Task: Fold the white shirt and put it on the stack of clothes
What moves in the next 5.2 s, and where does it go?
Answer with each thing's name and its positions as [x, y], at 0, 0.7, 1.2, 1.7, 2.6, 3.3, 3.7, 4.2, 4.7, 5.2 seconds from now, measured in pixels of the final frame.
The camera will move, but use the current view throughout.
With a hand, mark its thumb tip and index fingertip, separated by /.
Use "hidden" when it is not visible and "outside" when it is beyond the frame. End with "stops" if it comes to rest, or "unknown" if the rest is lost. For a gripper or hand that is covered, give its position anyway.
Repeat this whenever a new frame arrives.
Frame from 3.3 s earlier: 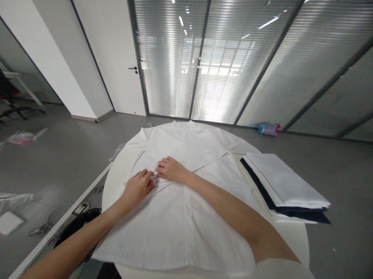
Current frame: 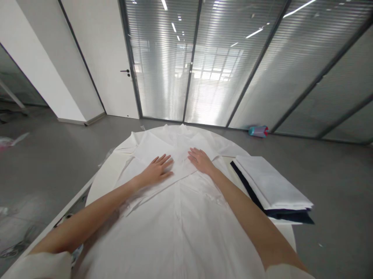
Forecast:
left hand: [173, 173]/[174, 161] [172, 175]/[174, 163] [172, 179]/[175, 165] [173, 181]/[175, 165] [175, 191]/[182, 173] [175, 190]/[182, 173] [170, 177]/[173, 163] [170, 172]/[173, 165] [172, 128]/[167, 124] [171, 130]/[170, 130]
right hand: [188, 156]/[187, 152] [191, 140]/[195, 136] [193, 138]/[197, 135] [198, 145]/[202, 141] [188, 153]/[190, 147] [200, 151]/[201, 147] [201, 152]/[201, 147] [203, 155]/[202, 150] stops

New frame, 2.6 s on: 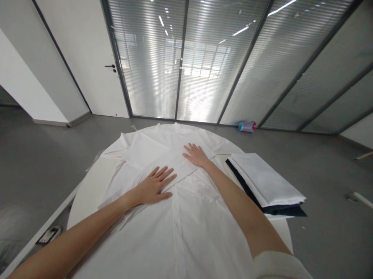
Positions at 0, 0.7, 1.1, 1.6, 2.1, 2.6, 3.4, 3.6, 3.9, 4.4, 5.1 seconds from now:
left hand: [171, 196]/[178, 176] [172, 195]/[178, 176] [165, 181]/[168, 165] [165, 176]/[168, 167] [165, 128]/[159, 124] [164, 130]/[162, 130] [163, 135]/[157, 129] [164, 137]/[160, 127] [164, 135]/[164, 129] [170, 144]/[172, 141] [166, 140]/[165, 137]
right hand: [183, 154]/[184, 146] [195, 150]/[195, 146] [196, 151]/[196, 146] [198, 154]/[197, 149] stops

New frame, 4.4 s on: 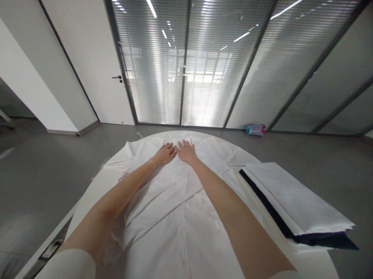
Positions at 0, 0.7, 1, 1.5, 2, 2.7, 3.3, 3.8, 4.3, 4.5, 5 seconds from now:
white long-sleeved shirt: [180, 201] [181, 202] [180, 201] [180, 199] [179, 200] [180, 199] [180, 200] [182, 201] [185, 212] [185, 212] [184, 215]
left hand: [176, 153]/[177, 149] [171, 149]/[170, 145] [172, 150]/[170, 143] [170, 147]/[167, 144] [168, 145]/[170, 138] [168, 145]/[168, 138] [169, 145]/[169, 138] [181, 152]/[184, 148] outside outside outside

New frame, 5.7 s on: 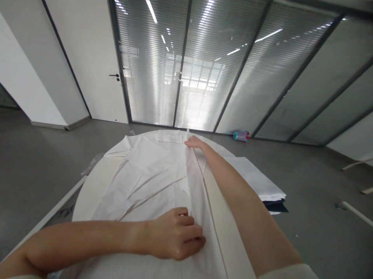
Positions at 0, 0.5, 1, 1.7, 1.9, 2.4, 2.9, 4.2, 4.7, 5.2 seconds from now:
white long-sleeved shirt: [166, 194] [160, 192] [159, 193] [158, 195] [158, 194] [159, 193] [160, 190] [161, 196] [161, 194] [167, 189]
left hand: [201, 241]/[195, 242] [176, 253]/[180, 249] [170, 260]/[165, 264] [170, 265]/[157, 271] [169, 268]/[160, 271] [186, 248]/[179, 242] [189, 255]/[201, 257] [137, 146]/[135, 147] [137, 148]/[135, 149] [154, 139]/[152, 140]

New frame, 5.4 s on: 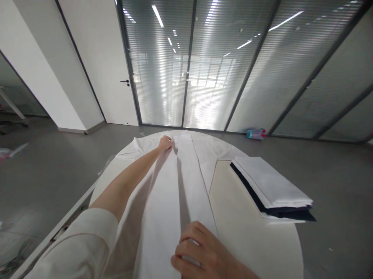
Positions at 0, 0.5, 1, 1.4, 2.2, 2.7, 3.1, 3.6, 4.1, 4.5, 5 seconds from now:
white long-sleeved shirt: [176, 194] [179, 193] [180, 193] [181, 191] [181, 187] [182, 190] [183, 191] [181, 196] [181, 198] [180, 196] [180, 189]
left hand: [171, 144]/[171, 142] [174, 147]/[175, 144] [177, 147]/[177, 148] [176, 143]/[176, 138] [176, 142]/[173, 136] [186, 150]/[185, 143] [194, 165]/[195, 156] outside/[204, 251] outside [135, 261]/[166, 249] [144, 264]/[167, 238]
right hand: [174, 268]/[175, 265] outside/[180, 274] outside outside [177, 269]/[169, 231] [177, 278]/[168, 232] outside/[168, 234] [219, 233]/[207, 228] [229, 268]/[214, 270] [229, 249]/[218, 248] [220, 235]/[205, 225]

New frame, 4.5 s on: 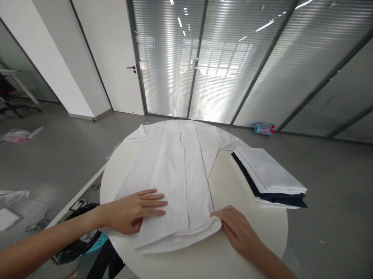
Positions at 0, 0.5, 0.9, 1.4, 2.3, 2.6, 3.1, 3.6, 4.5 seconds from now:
white long-sleeved shirt: [182, 177] [181, 171] [183, 172] [181, 159] stops
left hand: [141, 223]/[167, 216] [149, 224]/[168, 208] [148, 213]/[167, 207] [159, 170]/[162, 180] [161, 163]/[159, 163] [167, 160]/[164, 149] [180, 163]/[180, 155] [183, 175]/[182, 161] [179, 177]/[180, 162]
right hand: [222, 221]/[212, 220] [215, 210]/[202, 201] [213, 202]/[203, 196] [207, 176]/[203, 181] [206, 178]/[206, 172] [205, 165]/[205, 158] [188, 159]/[188, 153] [187, 166]/[189, 159] [183, 175]/[185, 161]

